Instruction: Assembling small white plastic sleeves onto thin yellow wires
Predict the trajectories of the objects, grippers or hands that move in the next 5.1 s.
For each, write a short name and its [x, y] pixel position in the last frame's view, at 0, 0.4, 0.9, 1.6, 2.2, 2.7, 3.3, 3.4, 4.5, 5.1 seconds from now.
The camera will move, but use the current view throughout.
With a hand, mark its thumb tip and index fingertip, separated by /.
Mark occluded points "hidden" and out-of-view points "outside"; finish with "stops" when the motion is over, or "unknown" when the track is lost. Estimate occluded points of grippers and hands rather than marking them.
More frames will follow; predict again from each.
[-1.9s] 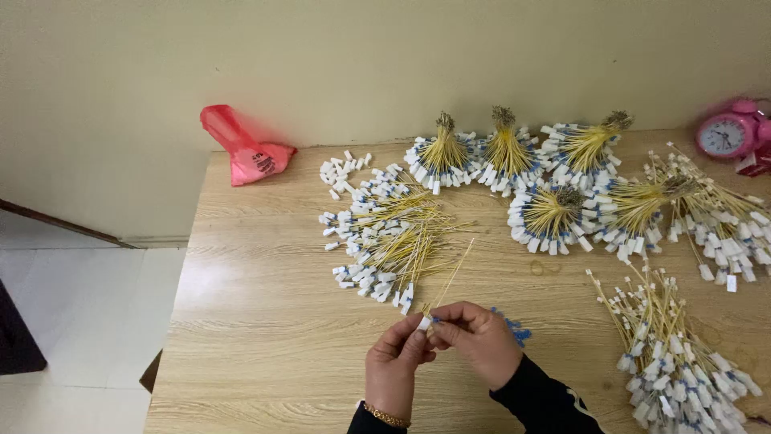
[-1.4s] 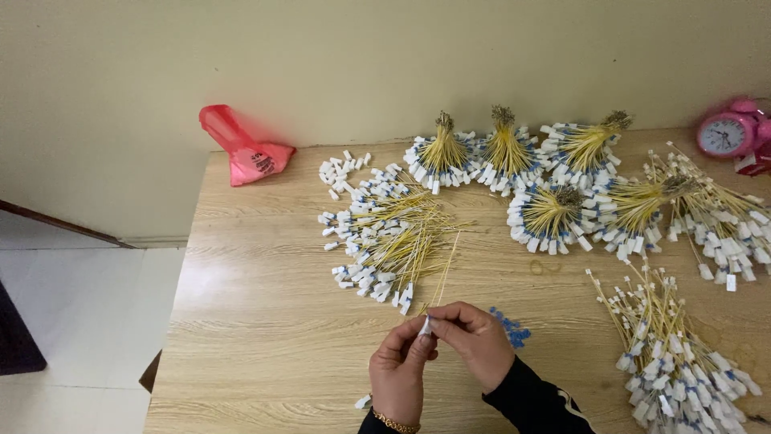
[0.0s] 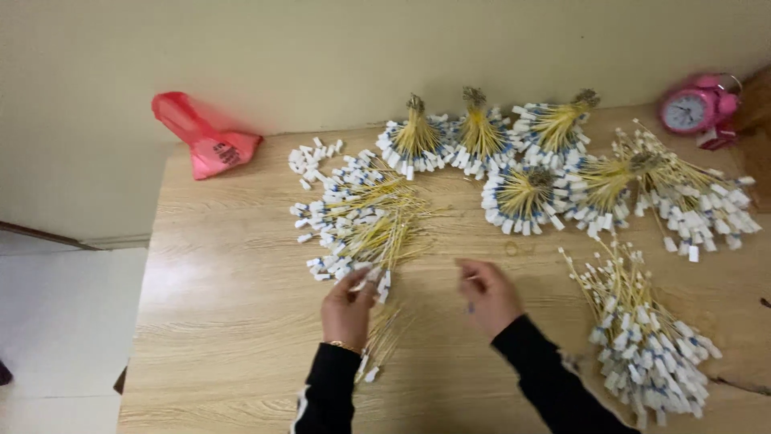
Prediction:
yellow wire with white sleeve: hidden hidden [389, 330] [397, 352] [412, 263] [424, 263] [419, 271] [419, 270] hidden hidden
left hand: [372, 286]/[368, 272] [355, 346]/[347, 332] [369, 350]/[363, 343] [383, 388]/[374, 373] [392, 308]/[389, 302] [409, 309]/[408, 298] [411, 311]/[411, 299] [409, 309]/[410, 298] [351, 298]/[337, 278] [346, 394]/[339, 387]
right hand: [460, 282]/[461, 266] [477, 299]/[476, 294] [473, 287]/[475, 288] [445, 304]/[442, 297] [421, 300]/[419, 292] [418, 303]/[413, 294] [414, 301]/[409, 294] [414, 303]/[408, 295] [486, 281]/[485, 278] [469, 315]/[468, 303]

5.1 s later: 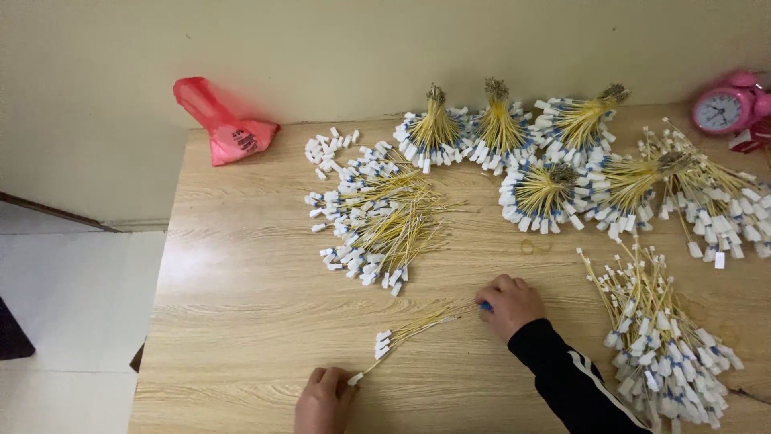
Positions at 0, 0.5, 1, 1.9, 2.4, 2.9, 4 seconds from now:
yellow wire with white sleeve: [379, 359] [384, 318] [408, 280] [432, 269] [428, 272] [438, 263] [431, 267]
left hand: [355, 387]/[348, 379] [369, 347]/[353, 349] [386, 303]/[387, 291] [420, 308]/[417, 306] [419, 303]/[416, 301] [418, 297]/[416, 292] [421, 300]/[417, 284]
right hand: [482, 314]/[481, 303] [491, 304]/[491, 293] [468, 297]/[472, 300] [424, 297]/[420, 287] [423, 294]/[419, 287] [430, 287]/[425, 275] [428, 293]/[422, 283]

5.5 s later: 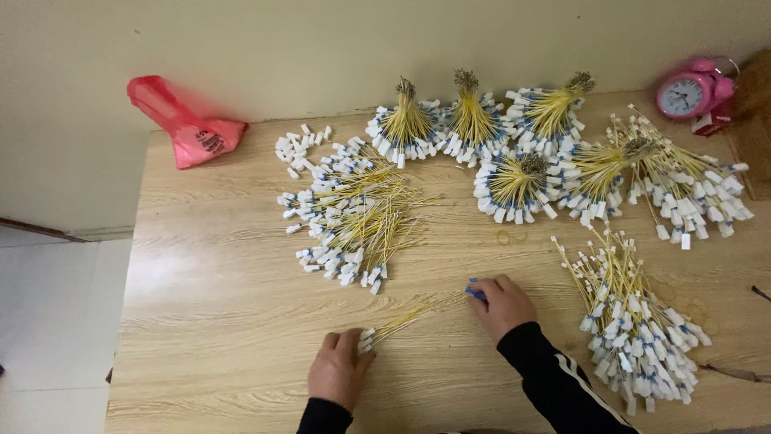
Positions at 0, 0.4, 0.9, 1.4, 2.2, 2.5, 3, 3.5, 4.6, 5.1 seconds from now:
yellow wire with white sleeve: [398, 327] [403, 327] [403, 316] [401, 286] [412, 265] [413, 262] [415, 259] [412, 261] [391, 255] hidden
small blue plastic clip: hidden hidden hidden [429, 281] [411, 285] [409, 286] [408, 285] [407, 282] hidden hidden
left hand: [372, 354]/[361, 333] [375, 342]/[369, 324] [375, 337]/[374, 332] [374, 307]/[374, 291] [390, 300]/[384, 286] [387, 296]/[387, 285] [400, 302]/[396, 285] [404, 303]/[399, 287] [393, 277]/[391, 263] [384, 328]/[371, 307]
right hand: [470, 299]/[475, 289] [484, 284]/[484, 277] [472, 274]/[474, 278] [435, 283]/[428, 276] [415, 294]/[408, 278] [413, 292]/[408, 282] [411, 287]/[408, 279] [414, 286]/[409, 282] [422, 281]/[416, 261] [493, 287]/[496, 287]

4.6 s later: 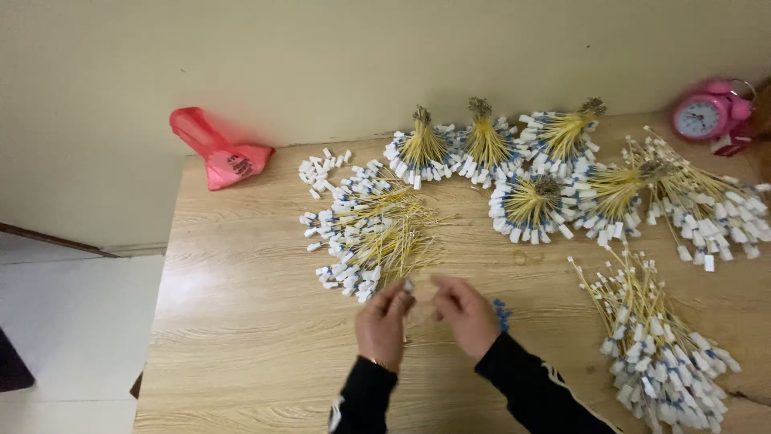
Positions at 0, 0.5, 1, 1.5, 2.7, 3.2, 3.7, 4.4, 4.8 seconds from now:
yellow wire with white sleeve: hidden [429, 325] [431, 330] [427, 317] [434, 280] [428, 279] hidden hidden hidden
yellow wire with white sleeve: hidden [427, 345] [427, 345] [427, 345] [427, 345] [427, 345] [427, 345] [427, 331] [420, 293]
left hand: [408, 294]/[406, 280] [399, 345]/[387, 324] [406, 350]/[401, 339] [403, 339]/[401, 327] [419, 323]/[413, 309] [413, 310]/[408, 303] [387, 288]/[376, 264] [400, 351]/[398, 343] [417, 334]/[406, 318]
right hand: [437, 299]/[430, 279] [508, 306]/[511, 306] [481, 307]/[487, 307] [469, 305]/[473, 302] [423, 307]/[418, 299] [421, 306]/[411, 293] [467, 286]/[459, 267] [487, 311]/[490, 312] [460, 307]/[463, 306]

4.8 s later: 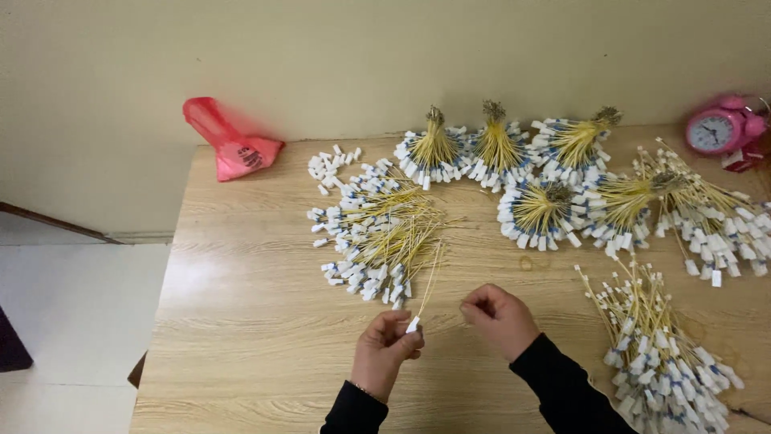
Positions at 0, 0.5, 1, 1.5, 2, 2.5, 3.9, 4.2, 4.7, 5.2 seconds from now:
yellow wire with white sleeve: [425, 294] [438, 289] [442, 282] [441, 284] [437, 281] [429, 262] [408, 245] hidden hidden hidden
small blue plastic clip: hidden [433, 314] [433, 318] [436, 311] [428, 305] [420, 276] hidden hidden hidden hidden
left hand: [421, 335]/[411, 319] [408, 316]/[414, 302] [410, 319]/[414, 304] [413, 321]/[414, 304] [424, 324]/[425, 309] [412, 289]/[414, 281] [398, 262]/[399, 253] [360, 284]/[344, 265] [370, 332]/[359, 312] [353, 344]/[348, 326]
right hand: [464, 310]/[468, 309] [439, 318]/[436, 313] [438, 322]/[437, 316] [438, 311]/[431, 307] [433, 309]/[428, 300] [428, 284]/[418, 272] [419, 284]/[412, 253] [539, 318]/[535, 295] [472, 334]/[491, 304] [468, 319]/[463, 301]

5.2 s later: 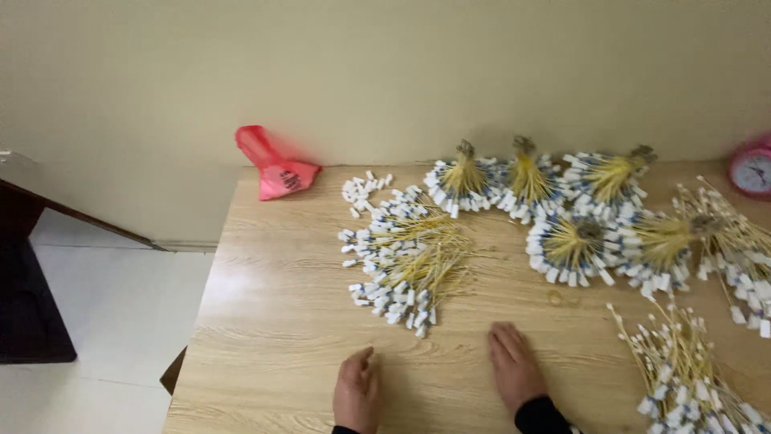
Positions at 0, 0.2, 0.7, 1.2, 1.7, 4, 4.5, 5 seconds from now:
loose pile of yellow wires with white sleeves: [407, 258] [407, 258] [407, 258] [407, 258] [398, 256] [401, 298] [401, 299] [403, 308]
left hand: [374, 367]/[370, 349] [325, 336]/[312, 322] [296, 283]/[288, 269] [296, 290]/[287, 271] [286, 277]/[285, 265] unknown
right hand: [492, 352]/[488, 333] [467, 384]/[463, 365] [330, 337]/[321, 321] [298, 232]/[297, 218] [364, 213]/[375, 198] [422, 349]/[438, 327] [398, 340]/[441, 321] [422, 345]/[454, 327]

